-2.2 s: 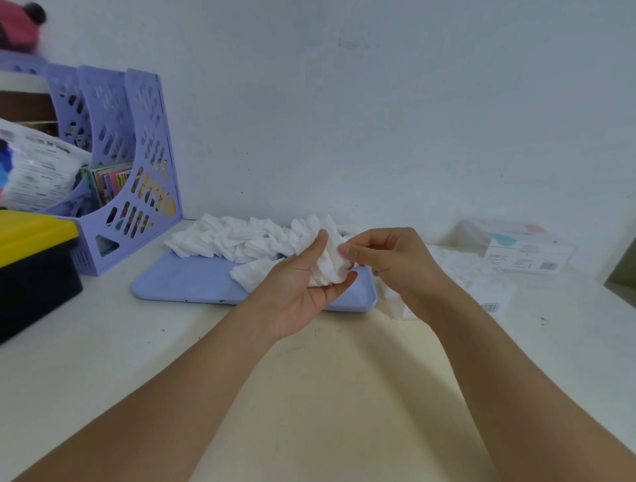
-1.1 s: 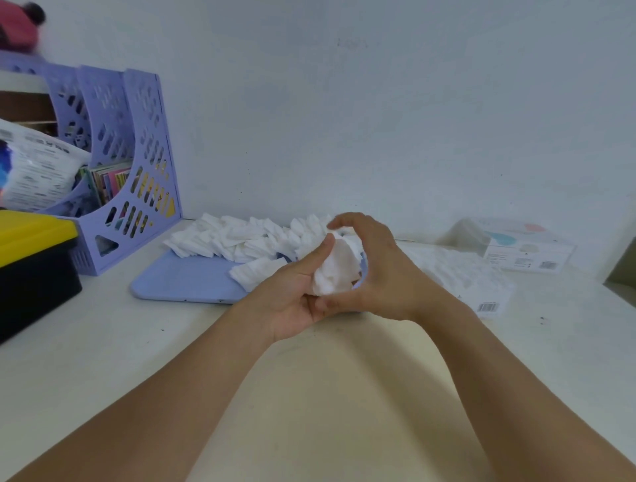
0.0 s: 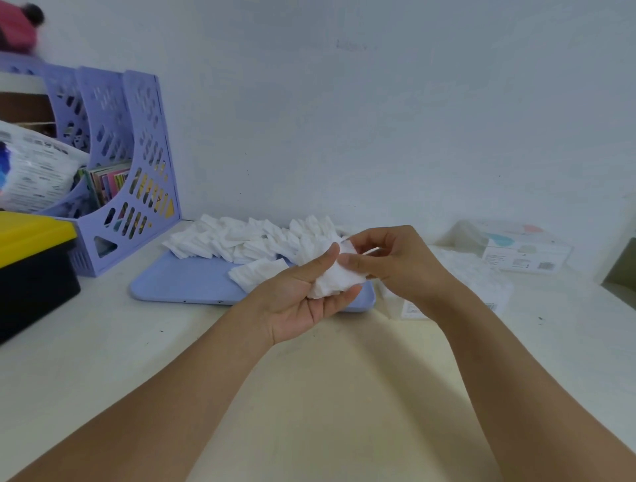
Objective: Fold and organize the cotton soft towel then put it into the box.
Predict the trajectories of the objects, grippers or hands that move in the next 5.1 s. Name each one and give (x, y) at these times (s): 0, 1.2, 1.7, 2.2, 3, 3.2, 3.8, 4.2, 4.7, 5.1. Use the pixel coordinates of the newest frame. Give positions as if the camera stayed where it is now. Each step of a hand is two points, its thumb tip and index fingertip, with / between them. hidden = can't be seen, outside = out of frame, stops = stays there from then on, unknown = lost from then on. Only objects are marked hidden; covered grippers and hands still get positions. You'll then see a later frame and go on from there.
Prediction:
stack of white cotton pads: (335, 273) (348, 267) (360, 263) (413, 292) hidden hidden hidden hidden hidden hidden
stack of white cotton pads: (256, 273) (256, 273) (256, 273) (256, 273) (256, 273) (256, 273) (273, 275) (272, 269) (291, 246) (344, 258)
single white cotton pad: hidden hidden hidden hidden hidden hidden (280, 338) (273, 344) (321, 241) hidden
left hand: (340, 249)/(360, 253) (341, 272)/(353, 264) (345, 252)/(345, 238) (400, 313)/(407, 279) (404, 315)/(404, 297) (401, 315)/(404, 296) (257, 268)/(232, 257) (288, 268)/(251, 257) (299, 257)/(288, 241) (351, 271)/(347, 250)
right hand: (342, 256)/(345, 247) (343, 255)/(339, 225) (354, 257)/(351, 260) (411, 284)/(437, 280) (407, 297)/(421, 252) (414, 291)/(423, 251) (300, 262)/(291, 254) (260, 323)/(292, 312) (327, 238)/(331, 234) (369, 255)/(373, 260)

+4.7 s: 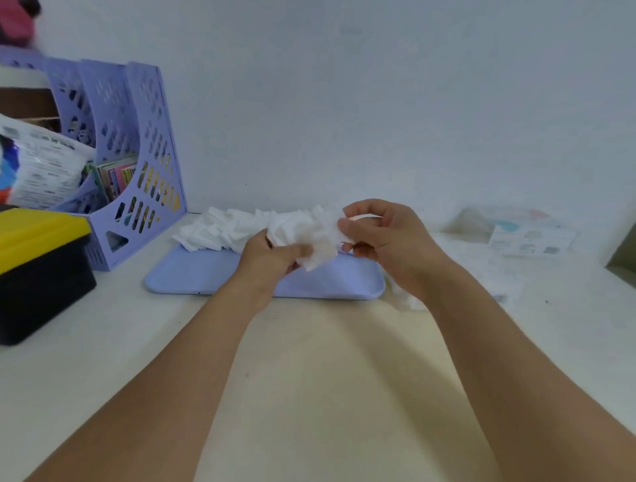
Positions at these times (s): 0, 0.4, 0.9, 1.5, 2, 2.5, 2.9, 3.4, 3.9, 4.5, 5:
stack of white cotton pads: (303, 237) (356, 247) (356, 243) (358, 239) (361, 240) (361, 239) (353, 238) (353, 244) (357, 246) (360, 248) (360, 236)
left hand: (310, 247)/(298, 232) (363, 259)/(358, 239) (361, 252)/(363, 234) (362, 253)/(366, 233) (366, 256)/(376, 236) (370, 256)/(376, 232) (361, 240)/(367, 227) (349, 228)/(361, 229) (347, 230)/(362, 232) (350, 234)/(365, 232) (338, 233)/(353, 232)
right hand: (339, 228)/(343, 223) (381, 244)/(385, 248) (372, 254)/(370, 256) (371, 256)/(373, 258) (373, 255)/(373, 256) (375, 242)/(374, 252) (369, 246)/(382, 236) (372, 241)/(380, 243) (373, 251)/(377, 245) (371, 249)/(378, 247) (382, 229)/(398, 230)

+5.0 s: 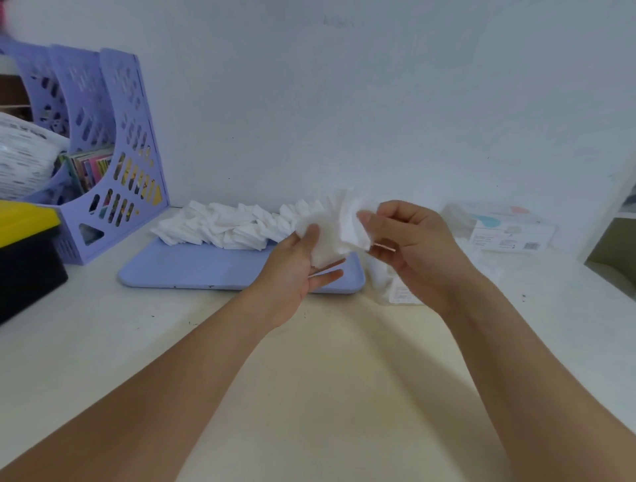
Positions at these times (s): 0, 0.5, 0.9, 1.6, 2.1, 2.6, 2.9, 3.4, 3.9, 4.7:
stack of white cotton pads: (336, 229) (337, 249) (340, 245) (329, 238) (327, 250) (332, 253) (337, 251) (337, 253) (339, 254) (354, 258)
left hand: (316, 226)/(332, 225) (342, 230)/(352, 235) (341, 250)/(361, 241) (307, 221)/(325, 223) (311, 223)/(326, 228) (315, 228)/(335, 236) (326, 228)/(331, 233) (335, 235)/(333, 243) (341, 236)/(339, 248) (363, 252)/(348, 225)
right hand: (357, 221)/(373, 223) (342, 243)/(352, 244) (301, 256)/(330, 191) (320, 249)/(339, 213) (335, 245)/(330, 239) (349, 247)/(336, 240) (343, 236)/(353, 241) (346, 241)/(350, 241) (346, 244)/(351, 246) (352, 240)/(354, 220)

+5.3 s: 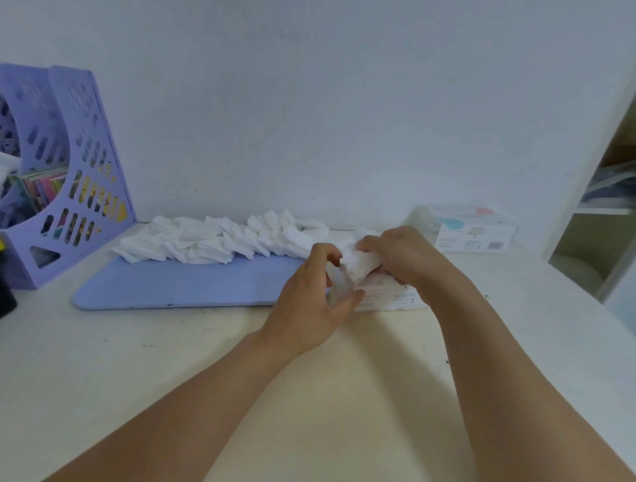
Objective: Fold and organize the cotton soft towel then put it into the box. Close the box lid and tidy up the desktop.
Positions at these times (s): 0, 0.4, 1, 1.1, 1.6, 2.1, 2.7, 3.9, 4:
stack of white cotton pads: (358, 261) (365, 275) hidden hidden hidden hidden hidden hidden hidden
clear plastic lidded box: (390, 286) (390, 286) (390, 286) (390, 286) (390, 286) (384, 276) (394, 278) (398, 270) (400, 269)
left hand: (364, 293)/(338, 260) (362, 293)/(361, 269) (377, 297)/(361, 290) (373, 294)/(361, 286) (361, 301)/(351, 292) (349, 269)/(338, 252) (379, 255)/(372, 232) (302, 214)/(320, 205) (320, 210)/(351, 228)
right hand: (360, 246)/(375, 258) (360, 269)/(385, 262) (364, 278)/(378, 264) (372, 258)/(374, 256) (347, 256)/(347, 231) (382, 240)/(393, 239) (368, 231)/(369, 240) (441, 245)/(417, 237) (452, 230)/(418, 246)

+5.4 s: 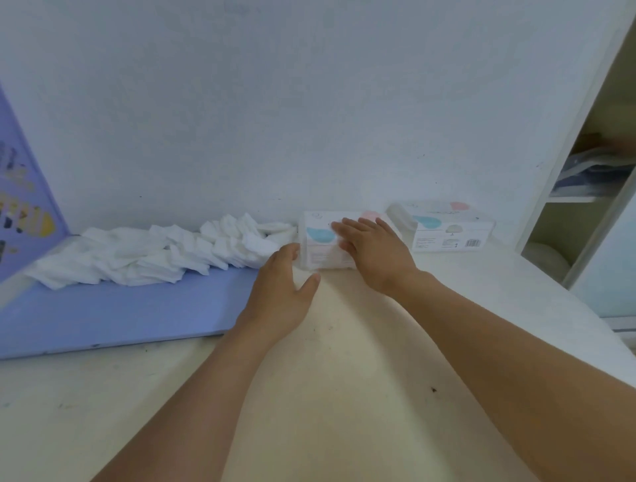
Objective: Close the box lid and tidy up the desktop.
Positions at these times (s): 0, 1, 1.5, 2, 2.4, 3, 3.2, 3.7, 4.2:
clear plastic lidded box: (338, 241) (316, 231) stops
clear plastic lidded box: (442, 227) (419, 300) (410, 311) (394, 296) (353, 313) stops
blue plastic tray: (139, 303) (139, 303) (139, 303) (139, 303) (133, 314) (136, 364) stops
stack of white cotton pads: hidden hidden hidden hidden hidden hidden (293, 267) (303, 265) (232, 254)
left hand: (317, 274)/(300, 245) (423, 359)/(368, 249) (385, 367)/(329, 254) (354, 342)/(321, 263) (262, 320)/(235, 338) (288, 361)/(240, 380) (264, 308)/(211, 336) (270, 310)/(230, 338) (227, 260)/(226, 253)
right hand: (346, 239)/(334, 223) (431, 336)/(405, 283) (438, 202)/(438, 179) (338, 303)/(378, 329) (247, 291)/(269, 260) (234, 298)/(265, 267) (303, 227)/(283, 218) (287, 257)/(274, 248) (241, 248)/(237, 236)

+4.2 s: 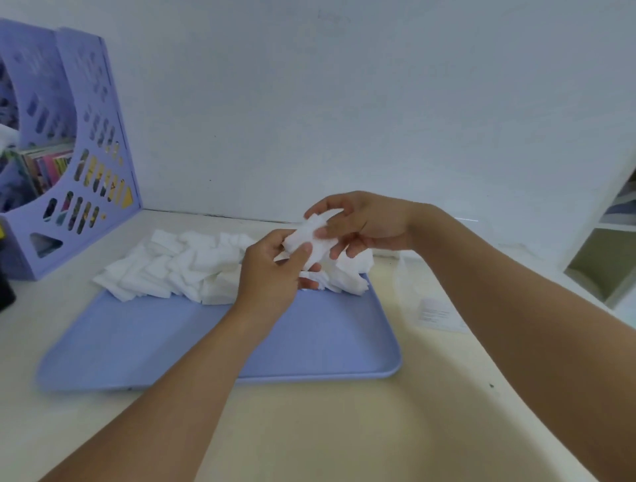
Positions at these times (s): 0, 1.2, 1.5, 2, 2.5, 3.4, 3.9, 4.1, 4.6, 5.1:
stack of white cotton pads: (311, 240) (341, 267) (345, 273) (342, 272) (291, 258) (293, 272) (372, 292) (380, 292) (368, 284) (364, 288)
bunch of white cotton pads: hidden hidden hidden hidden (340, 276) (322, 251) (371, 234) (392, 238) (406, 232) (389, 255)
left hand: (307, 245)/(305, 239) (319, 255)/(338, 251) (322, 255)/(342, 253) (338, 255)/(359, 264) (301, 254)/(295, 242) (288, 281)/(295, 252) (378, 258)/(381, 255) (391, 265)/(389, 256) (364, 291)/(371, 273) (369, 279)/(369, 260)
right hand: (320, 236)/(312, 224) (362, 266)/(344, 249) (359, 278)/(347, 242) (341, 266)/(336, 249) (353, 233)/(359, 236) (329, 271)/(353, 273) (379, 259)/(364, 255) (386, 245)/(375, 248) (405, 228)/(392, 229) (390, 256)/(378, 249)

